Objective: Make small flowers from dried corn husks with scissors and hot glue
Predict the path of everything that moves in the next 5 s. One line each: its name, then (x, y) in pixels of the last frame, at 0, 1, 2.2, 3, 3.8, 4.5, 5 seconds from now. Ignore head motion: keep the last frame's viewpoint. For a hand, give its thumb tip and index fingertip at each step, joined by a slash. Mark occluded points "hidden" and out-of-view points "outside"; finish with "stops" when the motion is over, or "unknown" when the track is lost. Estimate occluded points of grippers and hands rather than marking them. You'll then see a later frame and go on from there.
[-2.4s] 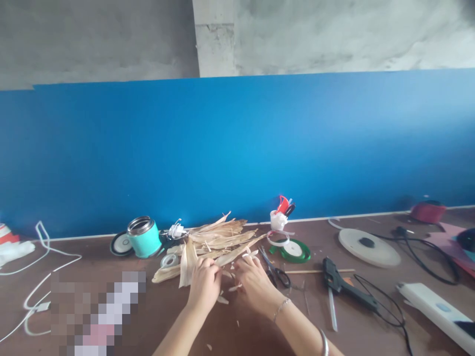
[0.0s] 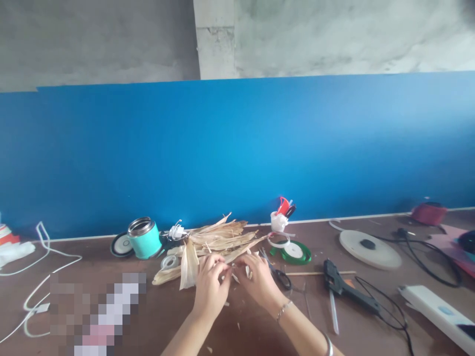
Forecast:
small corn husk petal: (236, 279) hidden (233, 268) (232, 271) (233, 268) hidden hidden
left hand: (228, 268)/(230, 273) (229, 272)/(231, 278) (229, 270)/(231, 274) (231, 273)/(234, 267) (228, 273)/(231, 277) (219, 265)/(221, 260) (228, 270)/(231, 279)
right hand: (240, 270)/(236, 272) (245, 269)/(243, 276) (242, 274)/(236, 274) (241, 272)/(237, 277) (240, 273)/(241, 281) (245, 267)/(245, 274) (242, 270)/(240, 276)

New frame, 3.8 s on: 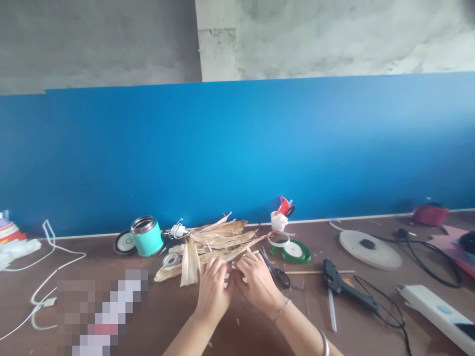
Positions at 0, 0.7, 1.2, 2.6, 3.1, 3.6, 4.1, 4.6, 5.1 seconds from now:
small corn husk petal: (230, 286) (230, 286) hidden hidden (233, 267) (235, 268) (233, 265) (233, 266) (226, 285)
left hand: (228, 271)/(231, 275) (219, 263)/(221, 259) (228, 268)/(230, 277) (222, 270)/(231, 268) (228, 267)/(233, 268) (227, 270)/(235, 270) (229, 268)/(232, 272) (226, 269)/(228, 276) (214, 261)/(216, 258)
right hand: (240, 271)/(240, 279) (245, 265)/(244, 272) (242, 269)/(239, 274) (248, 268)/(249, 270) (242, 273)/(240, 275) (239, 270)/(241, 277) (239, 268)/(237, 273) (240, 270)/(241, 277) (246, 263)/(246, 270)

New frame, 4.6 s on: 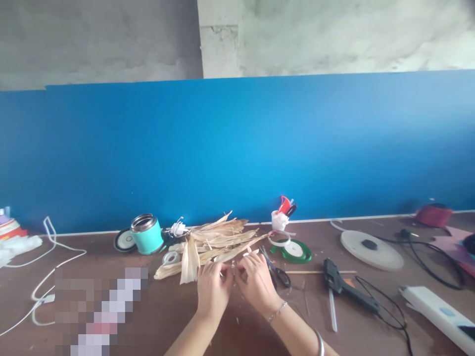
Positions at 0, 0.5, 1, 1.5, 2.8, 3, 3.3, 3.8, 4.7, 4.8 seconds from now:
small corn husk petal: (223, 298) (223, 298) (223, 298) (223, 298) (231, 265) (231, 264) (232, 264) (232, 266) hidden hidden
small corn husk petal: (233, 265) (226, 283) (226, 283) (226, 283) hidden hidden hidden hidden hidden hidden
left hand: (227, 268)/(228, 275) (215, 260)/(216, 256) (230, 265)/(232, 274) (214, 257)/(216, 266) (230, 269)/(231, 275) (229, 268)/(231, 275) (230, 269)/(234, 275) (227, 270)/(230, 279) (227, 264)/(229, 267) (227, 263)/(229, 271)
right hand: (241, 268)/(241, 276) (247, 262)/(246, 269) (241, 267)/(239, 274) (251, 267)/(247, 271) (243, 270)/(238, 273) (240, 269)/(237, 272) (241, 270)/(238, 273) (238, 267)/(238, 274) (245, 262)/(243, 269) (242, 264)/(239, 266)

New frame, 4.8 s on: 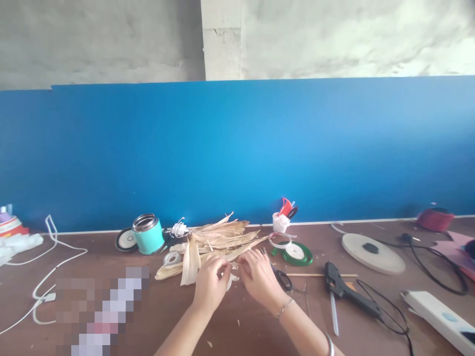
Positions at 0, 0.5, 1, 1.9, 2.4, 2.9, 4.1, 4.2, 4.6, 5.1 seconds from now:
wide dried corn husk piece: (191, 263) (191, 263) (191, 263) (191, 263) (191, 263) (191, 263) (227, 249) stops
left hand: (228, 264)/(230, 272) (229, 270)/(231, 280) (223, 267)/(226, 277) (213, 259)/(215, 264) (226, 264)/(226, 265) (226, 280)/(226, 279) (231, 263)/(228, 253) (230, 262)/(227, 258) (227, 259)/(226, 266) (234, 266)/(232, 268)
right hand: (242, 265)/(240, 267) (241, 269)/(240, 277) (251, 264)/(248, 271) (251, 259)/(248, 266) (249, 259)/(240, 259) (282, 268)/(281, 276) (233, 268)/(235, 275) (231, 269)/(234, 277) (234, 268)/(234, 275) (238, 275)/(237, 280)

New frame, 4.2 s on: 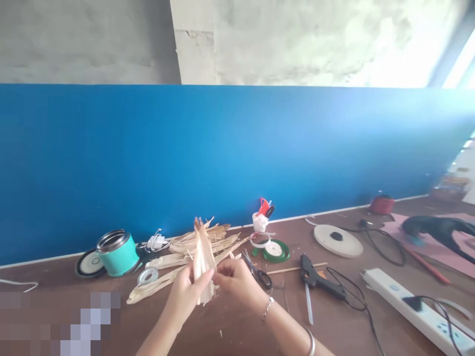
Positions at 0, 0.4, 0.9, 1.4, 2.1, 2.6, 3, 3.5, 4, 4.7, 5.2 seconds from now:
wide dried corn husk piece: (203, 258) (198, 259) (199, 260) (201, 260) (170, 249) (166, 252) stops
thin corn husk strip: hidden hidden hidden (215, 281) (244, 237) (210, 270) (211, 270) (211, 276) (215, 270) stops
left hand: (210, 270)/(208, 266) (207, 268)/(207, 275) (214, 275)/(212, 276) (214, 280)/(213, 280) (180, 266)/(175, 262) (217, 268)/(215, 281) (213, 268)/(215, 270) (215, 278)/(213, 287) (209, 274)/(215, 275) (213, 277)/(222, 277) (214, 273)/(216, 275)
right hand: (212, 277)/(214, 285) (215, 275)/(215, 283) (219, 283)/(218, 288) (220, 285)/(220, 291) (243, 251)/(245, 256) (213, 282)/(217, 290) (213, 283)/(219, 288) (217, 281)/(213, 288) (219, 267)/(221, 273) (218, 278)/(221, 283) (217, 274)/(220, 282)

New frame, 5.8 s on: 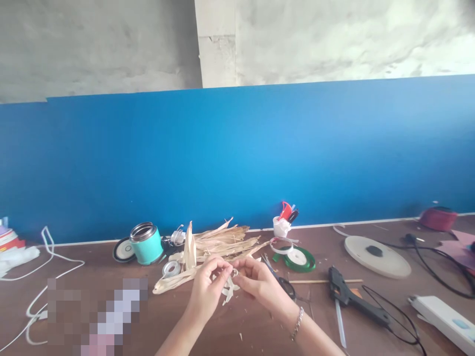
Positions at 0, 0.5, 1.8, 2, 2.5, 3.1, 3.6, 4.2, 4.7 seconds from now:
left hand: (231, 267)/(232, 275) (232, 273)/(238, 278) (220, 262)/(220, 269) (222, 267)/(226, 256) (231, 275)/(237, 272) (228, 274)/(233, 280) (230, 278)/(238, 283) (228, 279)/(234, 284) (229, 277)/(234, 283)
right hand: (232, 276)/(231, 272) (235, 271)/(238, 287) (241, 270)/(239, 267) (243, 269)/(243, 268) (239, 276)/(236, 279) (243, 274)/(242, 276) (246, 282)/(241, 284) stops

